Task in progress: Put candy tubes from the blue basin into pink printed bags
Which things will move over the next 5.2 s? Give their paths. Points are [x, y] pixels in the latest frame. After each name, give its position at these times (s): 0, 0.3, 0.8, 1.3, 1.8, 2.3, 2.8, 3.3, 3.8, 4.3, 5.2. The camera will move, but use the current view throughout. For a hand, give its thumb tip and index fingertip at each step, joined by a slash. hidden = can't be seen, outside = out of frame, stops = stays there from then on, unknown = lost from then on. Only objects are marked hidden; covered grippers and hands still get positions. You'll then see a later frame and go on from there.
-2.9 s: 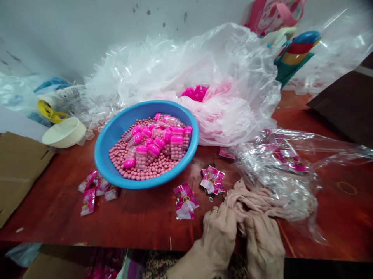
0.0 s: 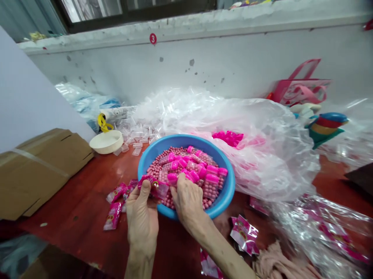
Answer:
pink printed bag: [153, 185] [156, 182] [179, 187] [196, 189] [204, 192] [214, 196] [218, 200] [221, 204] [230, 215] [233, 217] [145, 223]
candy tube with pink cap: [174, 180] [187, 194] [202, 209] [219, 217] [221, 222] [224, 226] [230, 222] [233, 224] [240, 227] [240, 229] [147, 228]
left hand: [150, 179]/[148, 182] [153, 175]/[152, 176] [176, 179]/[175, 181] [198, 184]/[193, 181] [203, 185]/[201, 185] [219, 200]/[213, 190] [220, 207]/[219, 209] [224, 215]/[219, 204] [233, 232]/[232, 225] [225, 230]/[223, 226] [144, 235]/[144, 234]
right hand: [176, 186]/[177, 178] [184, 194]/[187, 200] [192, 214]/[194, 210] [211, 222]/[205, 212] [216, 228]/[211, 210] [223, 227]/[211, 212] [221, 235]/[219, 212] [224, 240]/[229, 212] [232, 242]/[233, 213] [235, 262]/[233, 220] [196, 265]/[187, 267]

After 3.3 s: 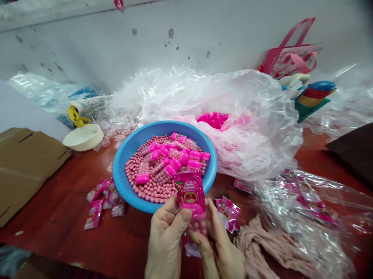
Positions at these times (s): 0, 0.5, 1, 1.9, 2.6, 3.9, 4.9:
pink printed bag: [190, 195] [198, 207] [194, 212] [118, 221] [108, 209] stops
candy tube with pink cap: [197, 218] [204, 222] [198, 228] [122, 225] [110, 215] stops
pink printed bag: [192, 246] [192, 246] [192, 246] [192, 246] [192, 246] [195, 226] [176, 247]
left hand: [194, 205]/[192, 193] [203, 223]/[205, 214] [195, 221]/[196, 215] [123, 231]/[125, 229] [233, 269]/[237, 252] [146, 230]/[148, 224] [173, 247]/[168, 233]
right hand: [198, 228]/[207, 198] [205, 230]/[211, 198] [203, 254]/[206, 208] [171, 256]/[164, 256] unknown

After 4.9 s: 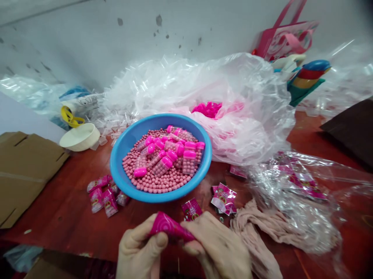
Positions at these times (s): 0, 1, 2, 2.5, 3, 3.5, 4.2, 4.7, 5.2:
pink printed bag: [171, 228] [123, 171] [139, 171] [134, 173] [131, 167] [136, 165] [143, 164] [147, 165] [148, 164]
candy tube with pink cap: hidden hidden hidden [162, 170] [162, 164] [167, 166] [170, 173] [178, 172] [175, 173]
left hand: [168, 228]/[164, 217] [116, 164]/[107, 173] [136, 168]/[136, 170] [122, 165]/[123, 168] [125, 161]/[124, 164] [132, 159]/[132, 159] [138, 157]/[137, 160] [142, 158]/[140, 159] [143, 157]/[142, 157]
right hand: [192, 240]/[182, 226] [159, 160]/[155, 162] [147, 166]/[145, 176] [162, 178]/[159, 178] [164, 168]/[167, 171] [167, 176]/[171, 171] [171, 183]/[173, 179] [178, 181]/[181, 178] [176, 182]/[179, 179]

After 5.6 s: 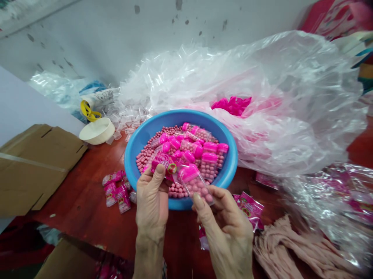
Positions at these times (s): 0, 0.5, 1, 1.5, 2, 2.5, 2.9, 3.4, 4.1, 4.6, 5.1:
pink printed bag: [166, 166] [177, 167] [180, 166] [180, 162] [180, 164] [185, 169] [196, 183] [196, 185] [188, 185] [199, 181] [224, 191]
candy tube with pink cap: [195, 184] [206, 187] [208, 192] [202, 195] [200, 199] [200, 205] [207, 222] [208, 227] [203, 226] [213, 218] [225, 224]
left hand: [166, 161]/[165, 163] [179, 177]/[177, 181] [196, 170]/[192, 170] [191, 165]/[205, 167] [197, 168]/[216, 178] [198, 191]/[210, 185] [217, 205]/[233, 218] [220, 210]/[226, 209] [197, 196]/[215, 202] [221, 203]/[230, 204] [241, 216]/[226, 216]
right hand: [196, 196]/[198, 191] [205, 199]/[211, 183] [211, 199]/[204, 184] [201, 206]/[203, 187] [199, 213]/[204, 191] [202, 219]/[200, 200] [206, 241]/[202, 208] [210, 250]/[205, 218] [208, 245]/[199, 215] [211, 233]/[204, 209] [245, 206]/[232, 198]

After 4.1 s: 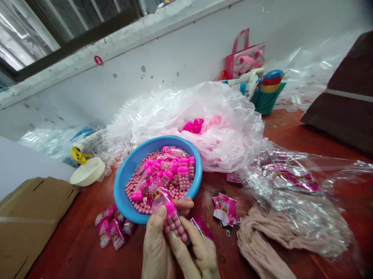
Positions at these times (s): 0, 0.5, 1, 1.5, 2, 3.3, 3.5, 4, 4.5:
pink printed bag: [160, 195] [165, 189] [182, 191] [186, 187] [187, 191] [177, 194] [173, 199] [172, 201] [160, 216]
candy tube with pink cap: [174, 223] [182, 216] [186, 215] [181, 213] [183, 218] [180, 213] [180, 215] [185, 228] [176, 244]
left hand: [167, 201]/[181, 202] [180, 200]/[189, 200] [191, 205]/[189, 211] [187, 203]/[173, 196] [186, 204]/[177, 203] [173, 208]/[167, 205] [165, 207]/[162, 202] [177, 202]/[181, 210] [165, 218]/[177, 221]
right hand: [175, 234]/[172, 217] [179, 226]/[177, 212] [192, 197]/[187, 194] [183, 197]/[185, 214] [191, 199]/[190, 222] [183, 216]/[177, 199] [187, 219]/[175, 209] [178, 227]/[171, 205] [166, 242]/[161, 222]

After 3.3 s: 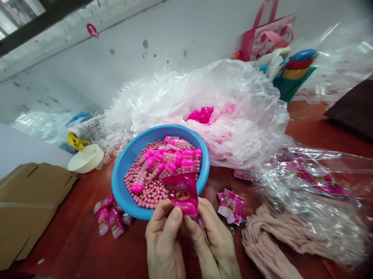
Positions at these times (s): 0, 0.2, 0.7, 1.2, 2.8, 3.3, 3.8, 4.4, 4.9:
pink printed bag: [182, 192] [178, 199] [176, 201] [161, 215] hidden [201, 206] [214, 207] [243, 224] [237, 206]
candy tube with pink cap: [186, 215] [187, 221] [192, 233] [179, 246] hidden [197, 243] [192, 229] [208, 236] [223, 250]
left hand: [179, 210]/[170, 205] [169, 209]/[164, 201] [184, 204]/[187, 212] [168, 219]/[181, 223] unknown
right hand: [188, 217]/[182, 198] [196, 227]/[180, 212] [184, 234]/[175, 204] [168, 246]/[162, 219] unknown

